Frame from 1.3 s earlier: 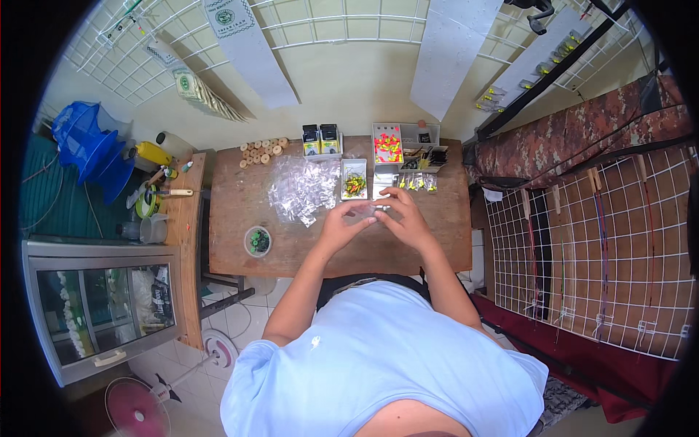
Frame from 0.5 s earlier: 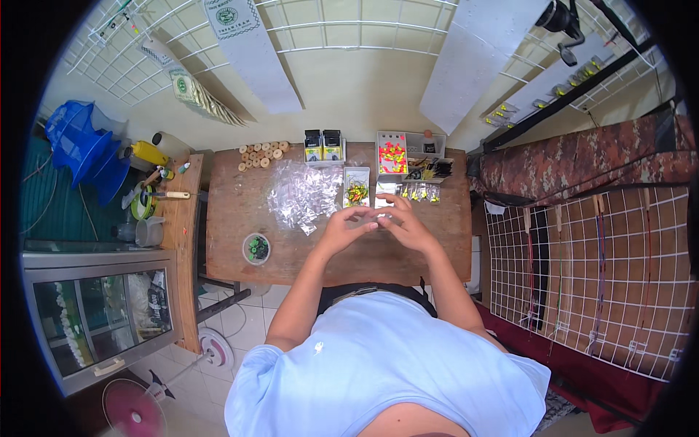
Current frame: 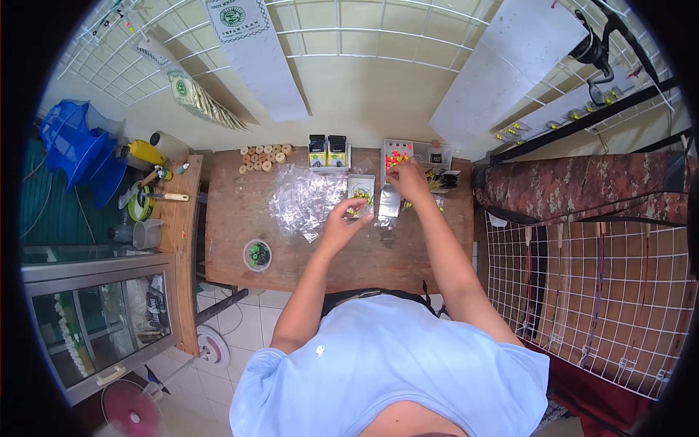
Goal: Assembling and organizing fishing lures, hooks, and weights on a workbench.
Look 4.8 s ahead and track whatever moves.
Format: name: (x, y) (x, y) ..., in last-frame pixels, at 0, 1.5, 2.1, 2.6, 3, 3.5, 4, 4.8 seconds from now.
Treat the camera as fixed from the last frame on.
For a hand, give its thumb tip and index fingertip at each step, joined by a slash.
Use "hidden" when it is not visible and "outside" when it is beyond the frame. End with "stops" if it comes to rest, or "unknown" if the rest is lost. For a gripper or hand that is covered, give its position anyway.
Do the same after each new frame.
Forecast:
small clear plastic bag: (362, 211) (375, 220) (376, 228) (368, 222) (364, 216) (365, 214) (368, 217) (367, 219)
left hand: (371, 218)/(365, 203) (381, 229)/(375, 212) (383, 236)/(378, 219) (374, 227)/(368, 214) (372, 221)/(365, 207) (374, 218)/(368, 206) (376, 222)/(369, 209) (374, 226)/(368, 211)
right hand: (390, 179)/(391, 173) (396, 214)/(394, 208) (388, 228)/(386, 222) (399, 191)/(401, 187) (390, 180)/(393, 175) (392, 178)/(393, 173) (396, 192)/(393, 194) (395, 191)/(396, 185)

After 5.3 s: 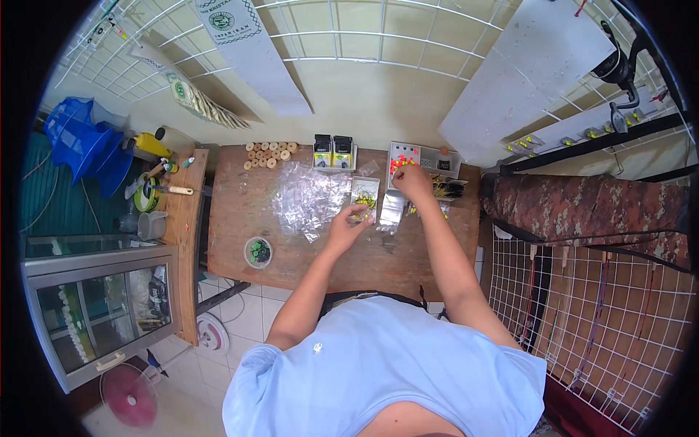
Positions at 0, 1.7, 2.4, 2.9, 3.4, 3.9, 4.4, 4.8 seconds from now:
small clear plastic bag: (366, 215) (379, 253) (382, 259) (380, 251) (369, 249) (366, 256) (376, 259) (401, 253)
left hand: (372, 222)/(366, 208) (375, 241)/(377, 234) (381, 250)/(384, 243) (376, 240)/(379, 237) (369, 240)/(367, 232) (364, 249)/(366, 244) (374, 252)/(374, 248) (397, 244)/(397, 241)
right hand: (394, 182)/(396, 180) (386, 246)/(385, 240) (387, 254)/(387, 247) (385, 245)/(386, 238) (376, 244)/(376, 240) (371, 250)/(372, 245) (384, 254)/(384, 251) (406, 252)/(403, 249)

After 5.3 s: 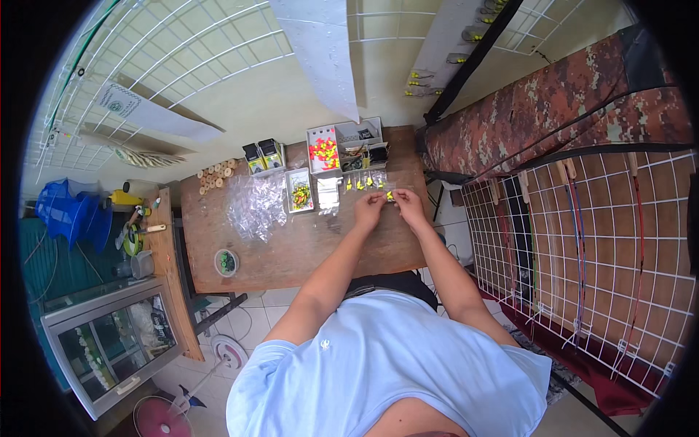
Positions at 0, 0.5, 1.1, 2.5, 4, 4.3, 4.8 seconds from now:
small clear plastic bag: (390, 197) (394, 179) stops
left hand: (385, 198)/(383, 195) (388, 188)/(386, 183) (377, 194)/(375, 190) (278, 226)/(281, 222) (285, 220)/(293, 215) (286, 220)/(290, 217) (295, 223)/(298, 220)
right hand: (392, 193)/(391, 192) (397, 181)/(398, 178) (392, 190)/(394, 186) (296, 224)/(301, 221) (289, 226)/(291, 223) (295, 221)/(297, 215) (303, 218)/(304, 214)

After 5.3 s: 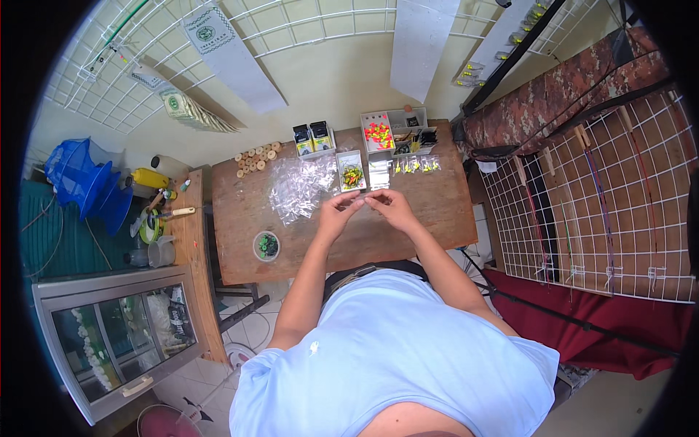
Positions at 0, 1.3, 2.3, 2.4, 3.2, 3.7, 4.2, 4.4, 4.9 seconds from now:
small clear plastic bag: (362, 199) (368, 198) (357, 177) (358, 177) (368, 181) (370, 187) (358, 183) stops
left hand: (360, 203)/(359, 200) (374, 205)/(370, 191) (365, 180)/(361, 169) (365, 180)/(361, 169) (373, 185)/(369, 175) (378, 193)/(374, 182) (366, 185)/(361, 176) stops
right hand: (367, 201)/(365, 199) (378, 200)/(374, 197) (384, 152)/(394, 153) (383, 152)/(393, 152) (380, 174)/(378, 170) (378, 183)/(377, 181) (386, 153)/(385, 149) (384, 149)/(385, 144) (384, 149)/(385, 150)

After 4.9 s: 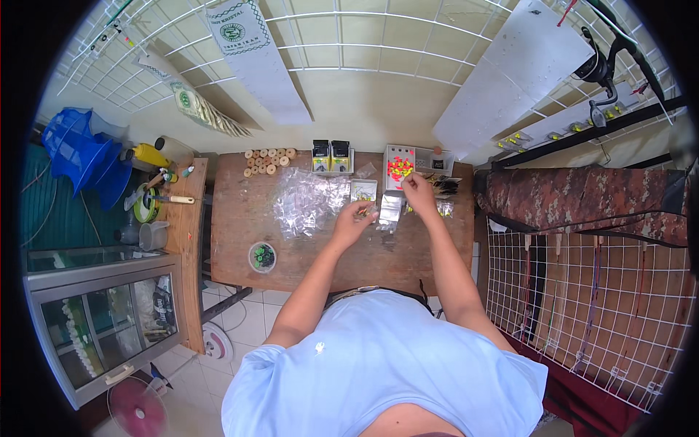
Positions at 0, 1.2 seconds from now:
left hand: (377, 215)/(373, 205) (380, 230)/(377, 217)

